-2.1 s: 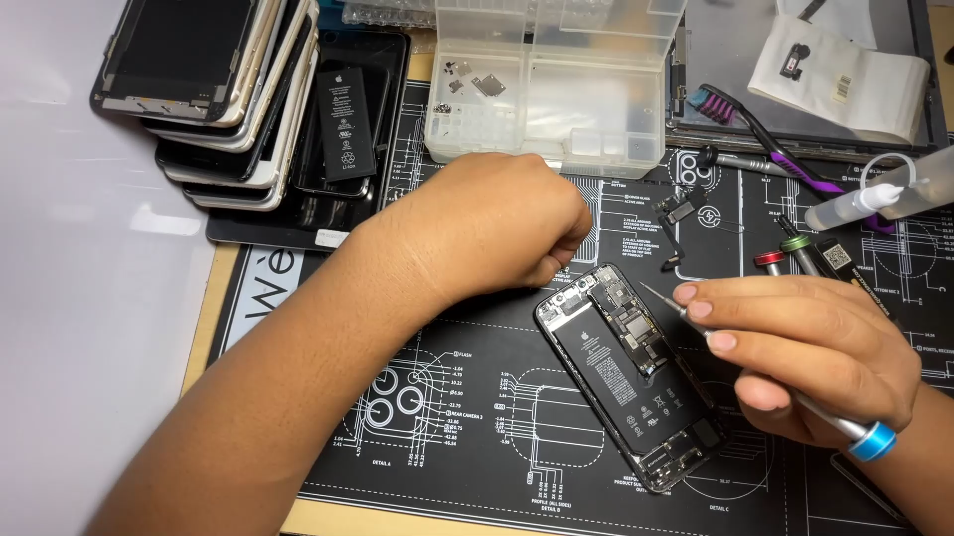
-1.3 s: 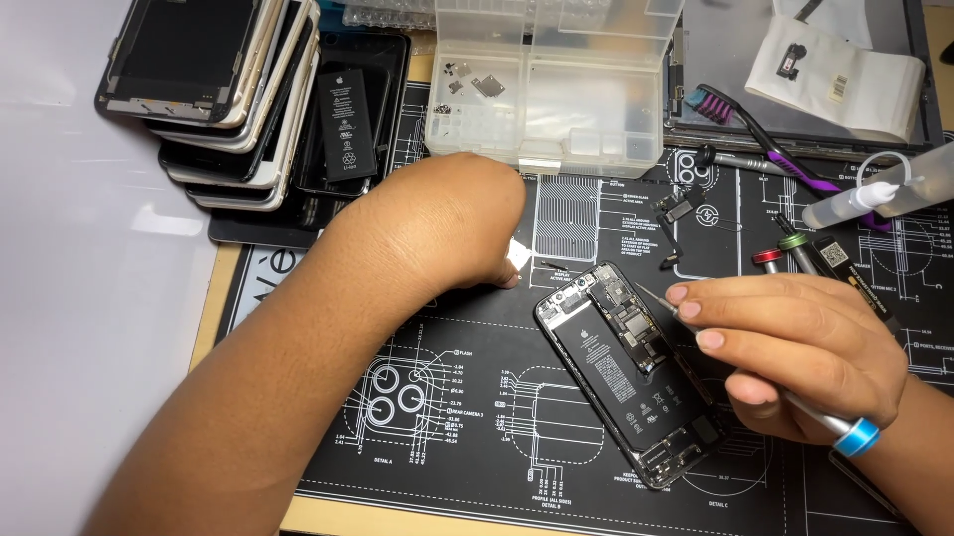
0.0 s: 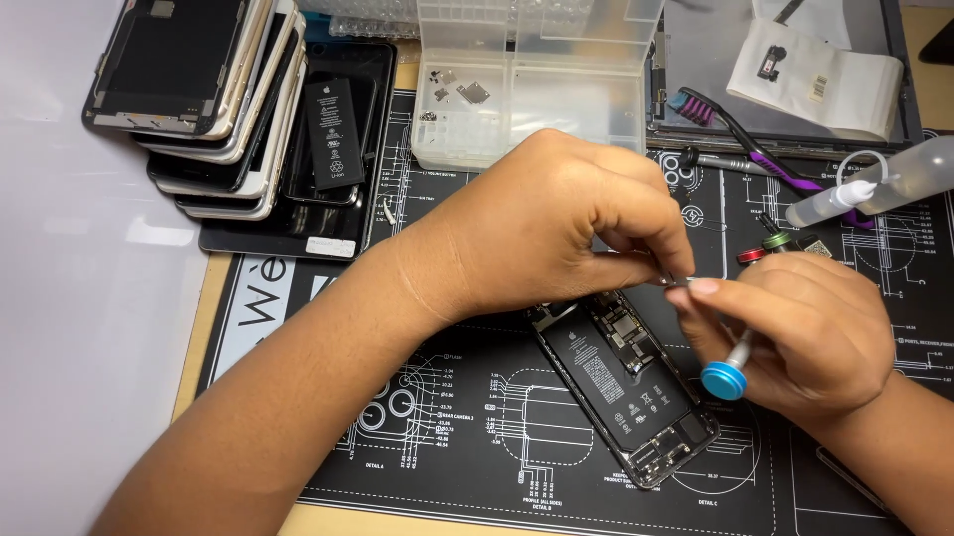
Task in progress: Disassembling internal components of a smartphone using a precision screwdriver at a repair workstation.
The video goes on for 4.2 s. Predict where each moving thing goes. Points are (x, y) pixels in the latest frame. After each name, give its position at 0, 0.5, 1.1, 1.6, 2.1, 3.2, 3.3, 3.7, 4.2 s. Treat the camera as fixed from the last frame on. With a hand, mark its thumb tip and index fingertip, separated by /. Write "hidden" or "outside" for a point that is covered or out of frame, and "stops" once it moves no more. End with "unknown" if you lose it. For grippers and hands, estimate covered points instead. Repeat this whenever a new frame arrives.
blue-capped precision screwdriver: (742, 345) (722, 381) (730, 352) (701, 339) (696, 330) (703, 315) stops
small metal shield plate: (675, 280) (646, 299) (603, 291) (622, 279) (619, 276) (617, 282) stops
left hand: (675, 277)/(674, 277) (628, 209)/(669, 198) (603, 268)/(606, 275) (623, 254)/(632, 255) (597, 254)/(615, 260) (597, 261)/(600, 270) (599, 261)/(600, 270) (591, 265)/(604, 274) (588, 262)/(596, 276)
right hand: (678, 296)/(700, 278) (693, 330)/(680, 312) (690, 295)/(671, 283) (640, 283)/(651, 273) (641, 296)/(646, 288) (643, 283)/(639, 292) (639, 285)/(637, 290) (635, 293)/(635, 304) (634, 293)/(634, 304)

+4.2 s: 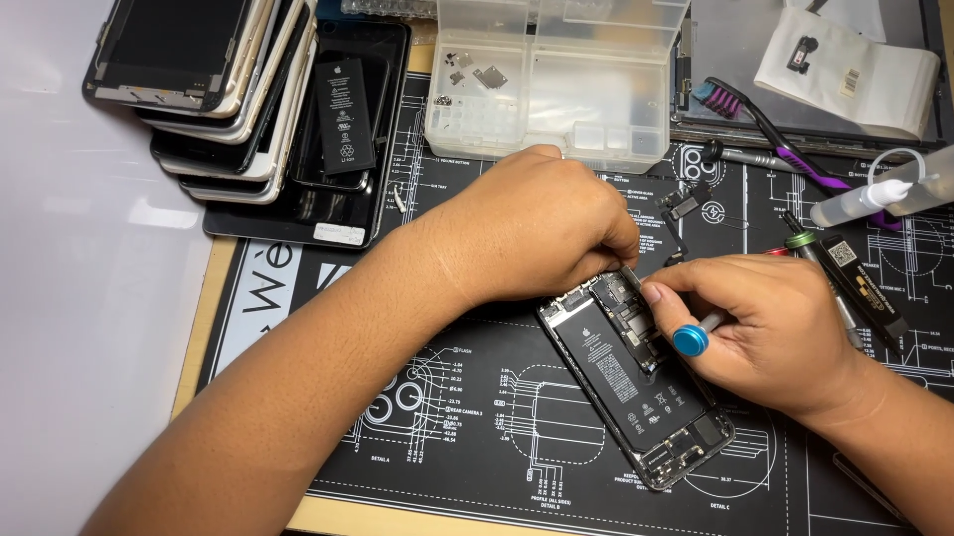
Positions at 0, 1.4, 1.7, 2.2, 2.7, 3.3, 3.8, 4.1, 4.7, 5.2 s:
blue-capped precision screwdriver: (720, 316) (711, 321) (704, 322) (706, 313) (701, 314) (701, 316) (698, 311) (698, 311) (692, 312) (680, 363)
left hand: (605, 255)/(612, 270) (621, 268)/(614, 272) (604, 280)/(618, 271) (606, 276)/(612, 268) (615, 281)/(618, 269) (601, 291)/(616, 266) (597, 286)/(618, 270) (613, 288)/(616, 268) (613, 275)/(618, 268) (605, 274)/(621, 267)
right hand: (653, 289)/(652, 300) (642, 303)/(642, 301) (632, 311)/(640, 295) (644, 300)/(644, 299) (640, 303)/(644, 294) (634, 313)/(643, 290) (636, 311)/(643, 292) (639, 312)/(645, 292) (644, 310)/(645, 298) (612, 453)/(692, 382)

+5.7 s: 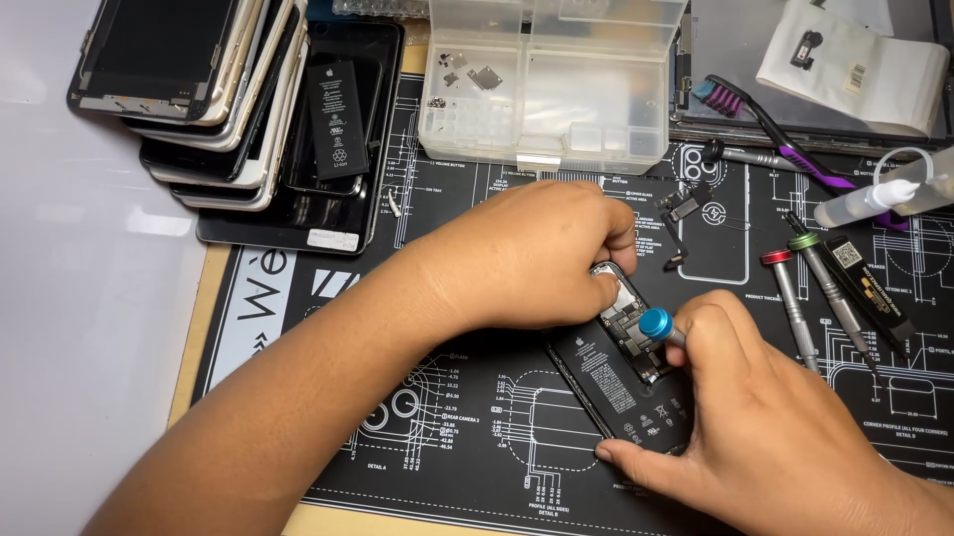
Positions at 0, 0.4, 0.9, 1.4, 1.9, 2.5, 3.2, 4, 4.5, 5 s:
opened smartphone with exposed battery: (629, 378) (656, 385) (690, 320) (703, 292) (696, 298) (691, 298) (683, 299) (690, 303) stops
blue-capped precision screwdriver: (686, 341) (740, 308) (870, 279) (876, 267) (870, 273) (860, 271) (862, 272) (862, 271) (858, 272) (867, 279)
small metal shield plate: (617, 289) (642, 303) (740, 252) (775, 244) (765, 247) (759, 244) (755, 247) stops
left hand: (598, 284)/(621, 276) (623, 285)/(659, 274) (744, 200)/(734, 176) (753, 254)/(761, 184) (734, 274)/(760, 186) (712, 231)/(751, 189) (589, 149)/(589, 165) (597, 220)/(575, 242) (717, 179)/(713, 160) (705, 197)/(704, 165)
right hand: (611, 461)/(681, 362) (662, 341)/(706, 330) (762, 269)/(829, 310) (784, 266)/(832, 295) (786, 249)/(824, 311) (770, 247)/(817, 308) (780, 248)/(816, 305) stops

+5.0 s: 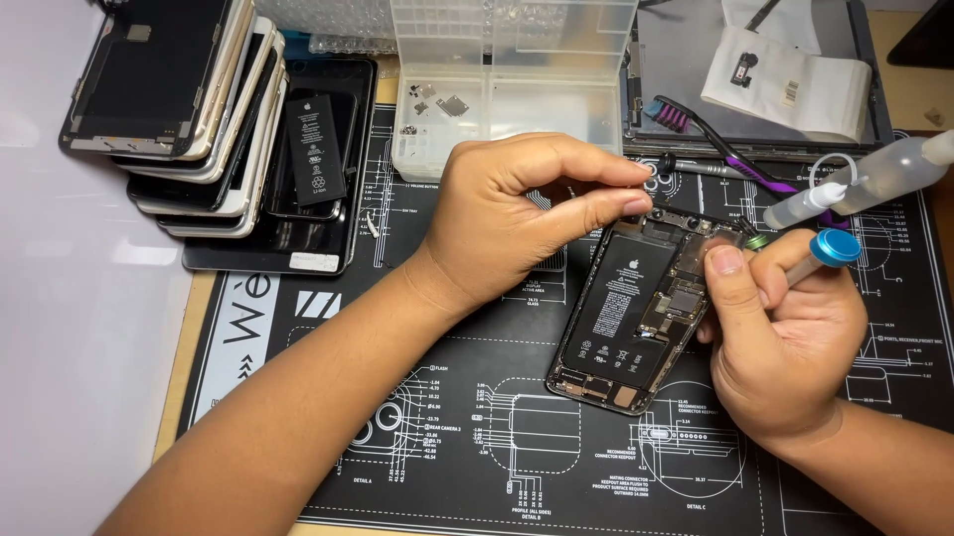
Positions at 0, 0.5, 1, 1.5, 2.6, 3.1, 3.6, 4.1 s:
opened smartphone with exposed battery: (648, 310) (654, 305) (654, 280) stops
small metal shield plate: (704, 253) (712, 250) (718, 241) stops
left hand: (642, 205)/(638, 176) (627, 196)/(609, 192) (682, 221)/(676, 207) (703, 254)/(693, 250) (687, 238)/(674, 254) (694, 238)/(681, 248) (686, 236)/(671, 252) (682, 235)/(667, 252)

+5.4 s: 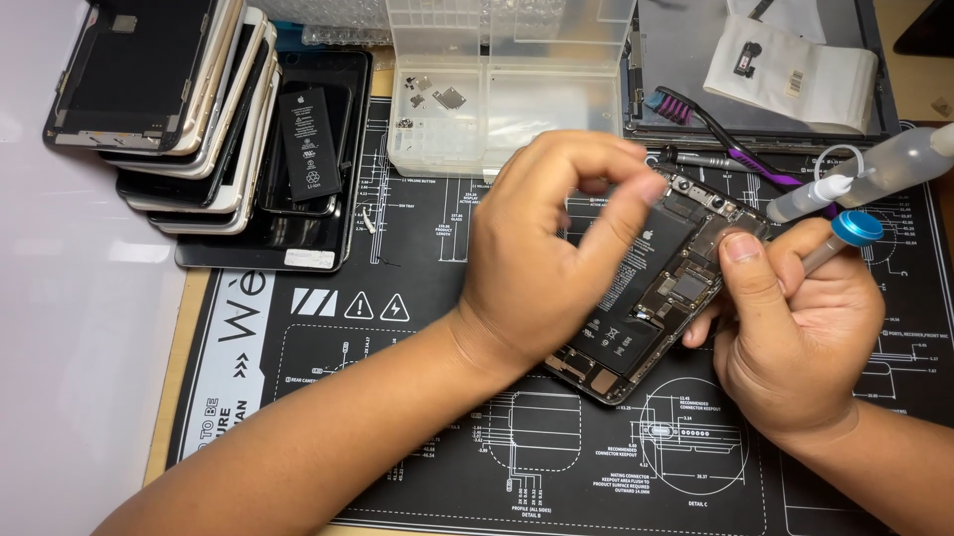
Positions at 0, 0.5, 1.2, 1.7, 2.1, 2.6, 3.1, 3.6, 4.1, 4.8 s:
opened smartphone with exposed battery: (657, 286) (644, 278) (654, 311) (647, 310) stops
blue-capped precision screwdriver: (815, 259) (802, 252) (801, 256) (795, 253) (790, 251) (793, 251) (792, 252) (788, 251) (779, 252) (776, 257)
small metal shield plate: (721, 237) (711, 228) (702, 245) (697, 243) (697, 242) (699, 242) (699, 242) (700, 242) (704, 230) (703, 234)
left hand: (649, 183)/(641, 179) (626, 178)/(643, 153) (647, 185)/(659, 131) (635, 209)/(658, 191) (655, 225)/(678, 211) (665, 229)/(687, 223) (667, 235)/(689, 229) (670, 239)/(689, 224) (667, 236)/(685, 217) (671, 232)/(679, 213)
right hand: (740, 237)/(771, 290) (730, 234)/(758, 288) (724, 244)/(764, 295) (724, 241)/(761, 294) (718, 240)/(759, 293) (718, 240)/(759, 293) (715, 241)/(758, 293) (717, 240)/(755, 291) (698, 247)/(753, 291) (682, 252)/(752, 294)

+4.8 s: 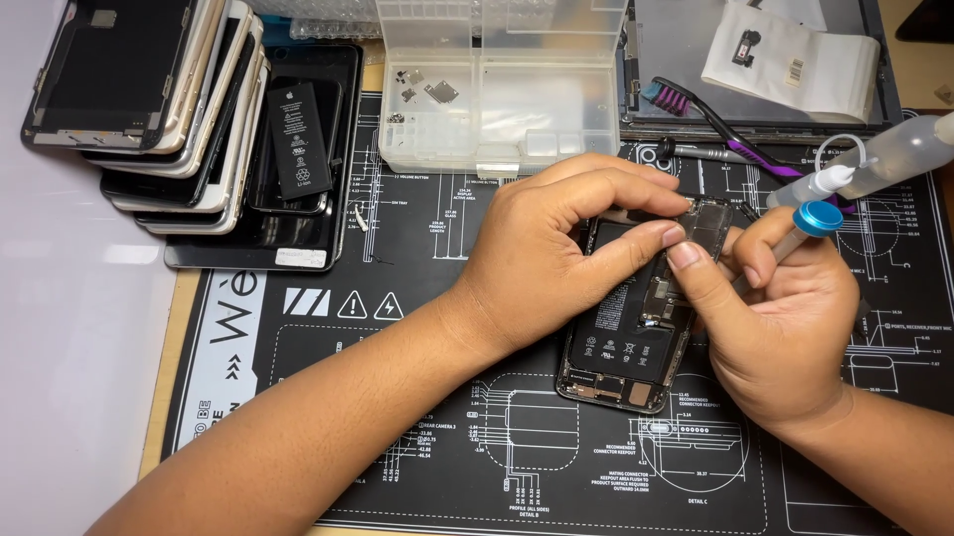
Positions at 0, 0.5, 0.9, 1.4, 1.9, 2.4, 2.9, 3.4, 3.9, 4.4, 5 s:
opened smartphone with exposed battery: (645, 302) (644, 297) (643, 298) (643, 298) (642, 300) (643, 302) (639, 301) (640, 301) (650, 306) (643, 377) (623, 340)
blue-capped precision screwdriver: (780, 250) (781, 257) (781, 255) (777, 255) (779, 257) (777, 255) (768, 253) (770, 254) (784, 245) (685, 286) (698, 250)
small metal shield plate: (704, 228) (702, 226) (703, 226) (701, 226) (701, 227) (701, 225) (694, 224) (697, 223) (698, 223) (609, 299) (616, 252)
left hand: (671, 226)/(679, 207) (668, 231)/(670, 181) (671, 231)/(671, 182) (670, 229)/(670, 181) (664, 236)/(659, 203) (665, 235)/(666, 217) (662, 231)/(653, 224) (665, 231)/(654, 225) (590, 154)/(568, 143) (462, 272)/(457, 276) (589, 282)/(568, 254)
right hand: (683, 246)/(755, 289) (683, 248)/(757, 297) (688, 251)/(755, 295) (681, 247)/(756, 296) (685, 249)/(756, 297) (685, 247)/(756, 295) (679, 245)/(748, 291) (685, 248)/(750, 292) (697, 245)/(759, 288) (624, 305)/(699, 317) (634, 270)/(701, 287)

